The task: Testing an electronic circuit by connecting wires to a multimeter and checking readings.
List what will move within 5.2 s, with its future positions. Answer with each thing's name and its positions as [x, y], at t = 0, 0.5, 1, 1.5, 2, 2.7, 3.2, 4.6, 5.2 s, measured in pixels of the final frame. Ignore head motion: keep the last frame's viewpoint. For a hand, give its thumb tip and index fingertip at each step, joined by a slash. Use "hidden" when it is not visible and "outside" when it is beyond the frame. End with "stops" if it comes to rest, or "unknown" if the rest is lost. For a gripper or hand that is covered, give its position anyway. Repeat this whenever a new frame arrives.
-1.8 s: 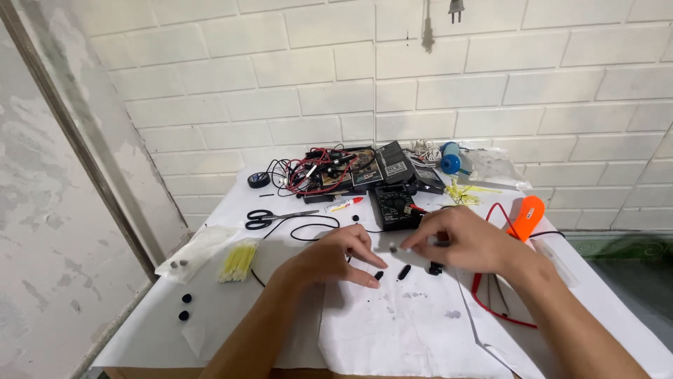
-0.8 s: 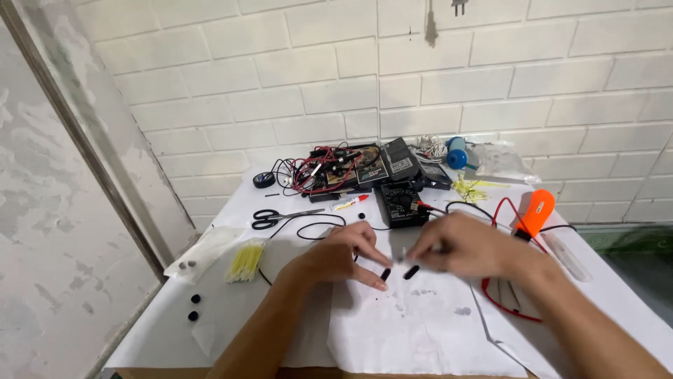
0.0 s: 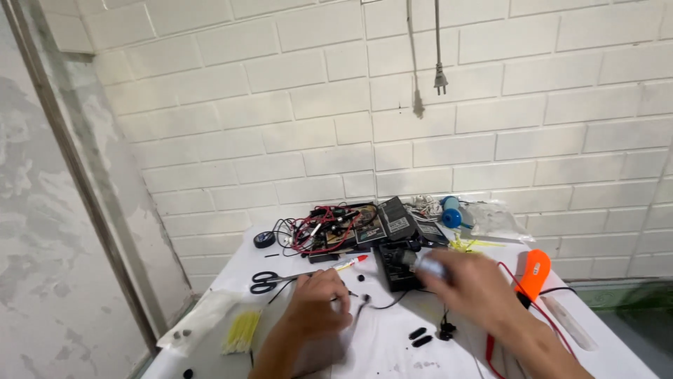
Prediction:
light blue utility knife: [426, 265] [453, 235] [431, 255] [408, 276] [408, 301] [414, 298] [421, 315] [421, 308] [422, 318]
black wired earphones: [357, 307] [361, 308] [350, 299] [356, 301] [358, 302] [384, 313] [374, 328] [369, 337] [369, 337]
left hand: [342, 317]/[342, 316] [380, 317]/[382, 312] [348, 293]/[346, 301] [382, 294]/[385, 272] [365, 296]/[359, 318] [379, 318]/[371, 330] [367, 329]/[356, 335] [400, 307]/[402, 275] [399, 305]/[397, 305]
right hand: [422, 274]/[421, 270] [441, 250]/[450, 248] [462, 305]/[474, 299] [409, 284]/[404, 285] [399, 319]/[410, 315] [422, 312]/[423, 298] [429, 342]/[424, 327] [428, 311]/[417, 283] [419, 327]/[401, 298]

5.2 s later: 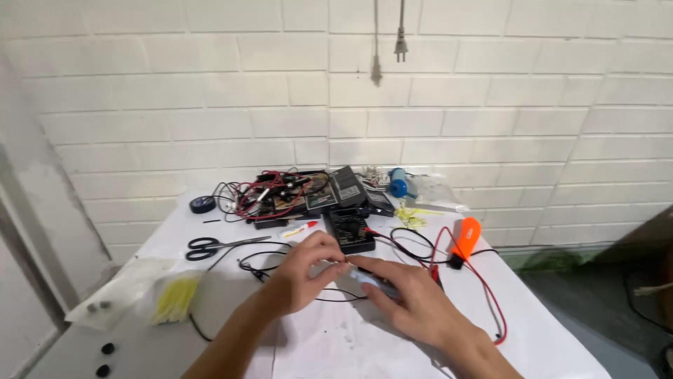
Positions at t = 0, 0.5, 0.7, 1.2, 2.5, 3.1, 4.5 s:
light blue utility knife: [369, 279] [365, 305] hidden hidden hidden hidden [398, 280]
black wired earphones: [316, 298] [326, 291] [331, 295] [337, 287] [279, 281] [276, 286] [272, 277]
left hand: [347, 268]/[345, 268] [346, 305]/[351, 292] [349, 302]/[352, 301] [360, 289]/[364, 290] [393, 287]/[391, 285] [384, 281]/[380, 283] [383, 302]/[378, 291]
right hand: [366, 287]/[350, 261] [387, 332]/[368, 300] [389, 328]/[378, 302] [378, 326]/[378, 308] [394, 321]/[385, 297] [403, 327]/[385, 297] [394, 289]/[400, 295]

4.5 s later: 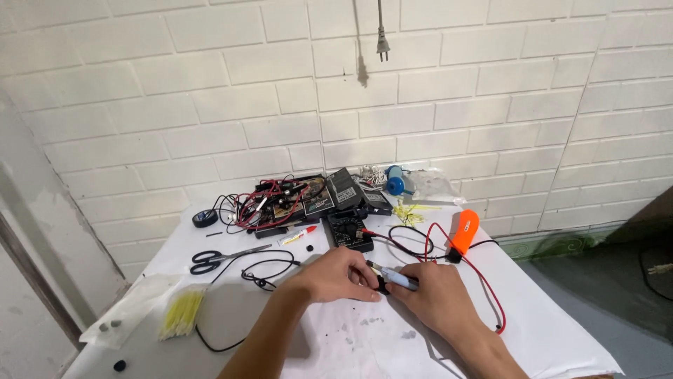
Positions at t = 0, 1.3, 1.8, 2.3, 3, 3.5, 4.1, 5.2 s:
light blue utility knife: [395, 277] [414, 252] [395, 265] [391, 277] [391, 279] [427, 259] [437, 313] hidden
black wired earphones: [271, 284] [270, 287] [257, 280] [269, 285] [272, 287] [275, 287] [270, 287] [270, 289]
left hand: [380, 300]/[375, 290] [380, 271]/[381, 269] [365, 286]/[369, 276] [372, 286]/[377, 280] [378, 293]/[370, 289] [381, 291]/[379, 290] [379, 265]/[380, 264] [389, 288]/[390, 282]
right hand: [392, 286]/[399, 292] [387, 263]/[381, 265] [380, 286]/[379, 282] [384, 297]/[393, 288] [390, 294]/[388, 289] [424, 277]/[421, 244] [438, 331]/[419, 296] [385, 320]/[382, 303]

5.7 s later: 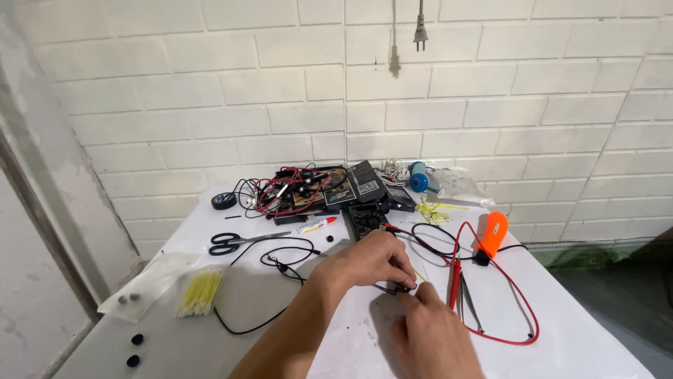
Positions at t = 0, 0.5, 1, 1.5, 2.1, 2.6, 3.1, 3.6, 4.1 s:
light blue utility knife: hidden hidden hidden hidden [380, 295] [371, 288] [363, 297] stops
black wired earphones: [292, 274] [292, 274] [292, 272] [293, 272] [289, 277] [286, 278] [283, 278] stops
left hand: [410, 286]/[412, 286] [406, 280]/[412, 280] [406, 280]/[412, 280] [410, 281]/[413, 280] [349, 296]/[355, 286] [354, 295]/[360, 290] [348, 295]/[350, 296] [346, 294]/[345, 296] [343, 294]/[341, 297]
right hand: [401, 321]/[400, 302] [388, 317]/[377, 295] [379, 315]/[379, 299] [386, 313]/[387, 307] [379, 316]/[379, 306] [375, 314]/[372, 283] [370, 316]/[365, 310] [365, 319]/[361, 312] [372, 321]/[362, 289]

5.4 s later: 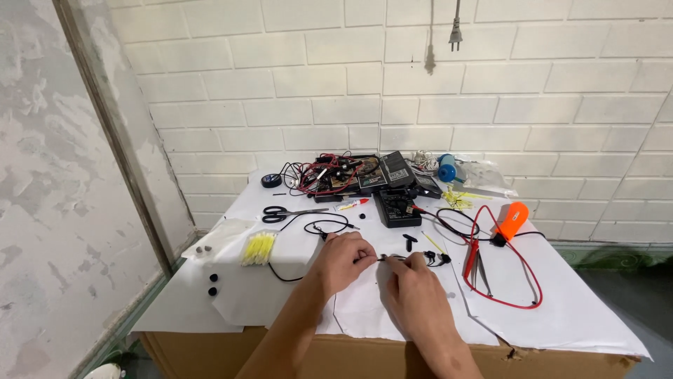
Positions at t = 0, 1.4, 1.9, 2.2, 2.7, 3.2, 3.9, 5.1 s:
black wired earphones: [323, 237] [324, 233] [325, 234] [344, 257] [326, 253] [306, 252] [313, 253] [316, 254]
left hand: [373, 257]/[372, 263] [370, 269]/[376, 268] [369, 272]/[382, 264] [363, 267]/[367, 256] [328, 250]/[326, 256] [368, 250]/[356, 241] [363, 276]/[371, 265] [376, 279]/[383, 260]

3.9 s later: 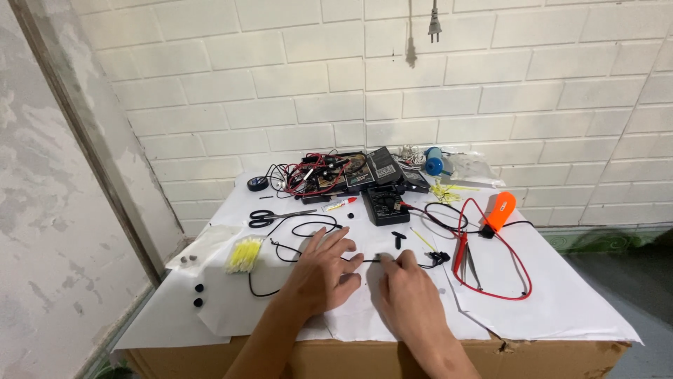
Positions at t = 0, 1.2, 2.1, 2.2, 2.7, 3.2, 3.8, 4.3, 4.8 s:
left hand: [353, 276]/[361, 264] [366, 278]/[373, 258] [369, 286]/[374, 262] [370, 287]/[375, 258] [372, 286]/[376, 258] [372, 278]/[377, 260] [372, 281]/[373, 262] [373, 282]/[374, 259] [375, 285]/[377, 266]
right hand: [384, 276]/[384, 269] [381, 279]/[384, 280] [379, 280]/[378, 264] [380, 281]/[381, 272] [382, 285]/[382, 275] [378, 276]/[380, 273] [384, 277]/[386, 265] [383, 279]/[381, 255] [385, 283]/[383, 266]

